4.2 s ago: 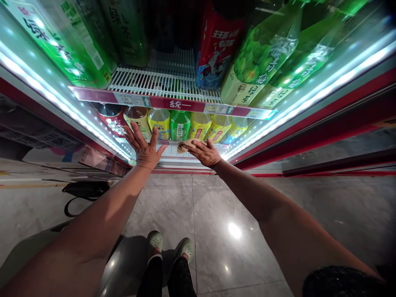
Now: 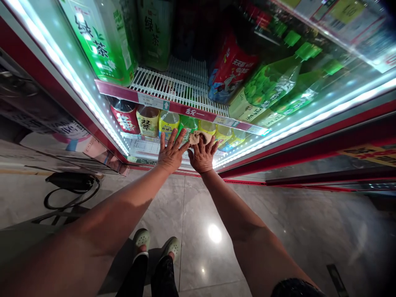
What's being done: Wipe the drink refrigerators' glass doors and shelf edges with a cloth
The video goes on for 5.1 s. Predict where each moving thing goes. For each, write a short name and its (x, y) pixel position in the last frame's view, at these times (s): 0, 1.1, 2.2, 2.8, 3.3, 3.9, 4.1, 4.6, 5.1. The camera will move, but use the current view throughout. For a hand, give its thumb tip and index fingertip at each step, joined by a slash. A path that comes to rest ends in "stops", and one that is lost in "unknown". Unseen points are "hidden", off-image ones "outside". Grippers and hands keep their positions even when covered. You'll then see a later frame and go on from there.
beige cleaning cloth: (199, 139) (167, 129) (129, 118) (106, 125) (83, 109) (88, 112) (108, 100) (145, 125) (172, 132)
left hand: (179, 153)/(192, 142) (151, 154)/(162, 139) (131, 150)/(128, 131) (119, 151)/(117, 135) (114, 147)/(102, 125) (123, 138)/(97, 114) (124, 137)/(101, 109) (133, 137)/(129, 107) (151, 142)/(151, 113)
right hand: (191, 149)/(192, 139) (170, 144)/(162, 135) (140, 135)/(125, 124) (118, 136)/(97, 126) (105, 126)/(81, 113) (108, 122)/(85, 111) (128, 121)/(103, 107) (156, 135)/(141, 128) (182, 140)/(168, 134)

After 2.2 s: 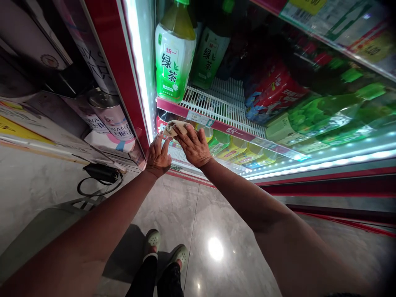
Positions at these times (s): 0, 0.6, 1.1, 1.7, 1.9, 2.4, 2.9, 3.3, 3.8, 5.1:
beige cleaning cloth: (176, 130) (155, 134) (144, 120) (149, 124) (167, 116) (190, 138) (213, 147) (229, 150) (244, 151) (280, 170)
left hand: (168, 156)/(168, 139) (157, 156)/(158, 141) (156, 152)/(149, 132) (164, 146)/(149, 123) (167, 145)/(155, 120) (175, 147)/(181, 122) (190, 153)/(200, 129) (203, 155)/(216, 133) (209, 157)/(226, 135) (223, 159)/(243, 142)
right hand: (182, 145)/(171, 135) (163, 144)/(148, 134) (158, 135)/(142, 123) (163, 133)/(147, 122) (179, 134)/(163, 121) (199, 148)/(187, 140) (221, 156)/(210, 149) (236, 159)/(225, 153) (247, 162)/(238, 156) (268, 174)/(266, 167)

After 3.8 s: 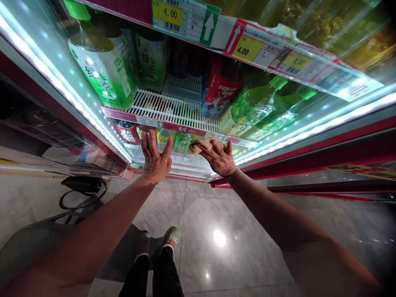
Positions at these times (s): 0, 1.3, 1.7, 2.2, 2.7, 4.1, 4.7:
beige cleaning cloth: (201, 147) (239, 159) (261, 158) (268, 153) (276, 148) (209, 146) (180, 126)
left hand: (167, 157)/(171, 136) (183, 157)/(193, 140) (184, 155)/(193, 140) (184, 155)/(192, 141) (180, 156)/(193, 143) (166, 157)/(176, 139) (139, 152)/(145, 131)
right hand: (205, 157)/(196, 152) (230, 164)/(228, 158) (238, 158)/(254, 150) unknown

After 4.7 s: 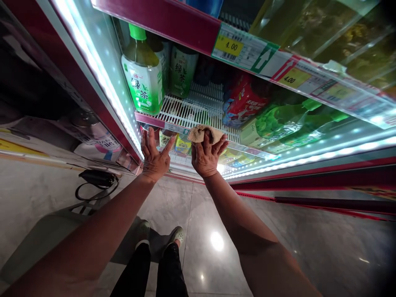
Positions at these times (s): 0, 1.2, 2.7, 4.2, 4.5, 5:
beige cleaning cloth: (205, 134) (149, 118) (109, 94) (173, 127) (186, 135) (208, 141)
left hand: (164, 156)/(175, 138) (142, 149)/(146, 134) (124, 142)/(118, 114) (155, 145)/(147, 112) (163, 146)/(158, 116) (173, 149)/(166, 118)
right hand: (193, 151)/(192, 141) (153, 137)/(141, 129) (125, 118)/(103, 104) (184, 143)/(171, 135) (196, 147)/(184, 139) (215, 154)/(204, 147)

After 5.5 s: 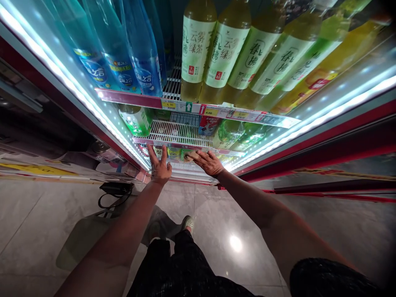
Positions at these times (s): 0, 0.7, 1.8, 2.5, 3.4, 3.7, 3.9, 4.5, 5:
beige cleaning cloth: (192, 156) (209, 154) hidden (264, 156) (249, 151) (240, 153) (245, 145) (226, 152) (221, 146)
left hand: (168, 164)/(164, 146) (174, 164)/(172, 146) (181, 161)/(181, 145) (180, 162)/(181, 148) (181, 162)/(180, 147) (180, 162)/(181, 148) (180, 162)/(183, 147) (177, 159)/(181, 145) (173, 159)/(178, 146)
right hand: (198, 161)/(190, 158) (213, 162)/(206, 160) unknown

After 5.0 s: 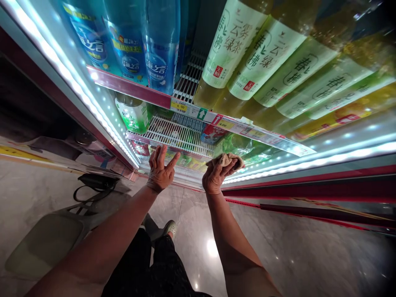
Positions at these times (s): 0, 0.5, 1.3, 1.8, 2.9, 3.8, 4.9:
beige cleaning cloth: (227, 163) (217, 157) (186, 145) (169, 142) (130, 129) (104, 131) (99, 117)
left hand: (170, 165)/(179, 153) (158, 163)/(164, 148) (142, 157)/(150, 143) (131, 155)/(139, 142) (117, 152)/(123, 140) (109, 149)/(111, 137) (112, 145)/(94, 118)
right hand: (211, 163)/(217, 154) (200, 162)/(201, 151) (180, 159)/(173, 149) (166, 155)/(158, 147) (134, 145)/(123, 137) (111, 140)/(100, 133) (110, 135)/(95, 123)

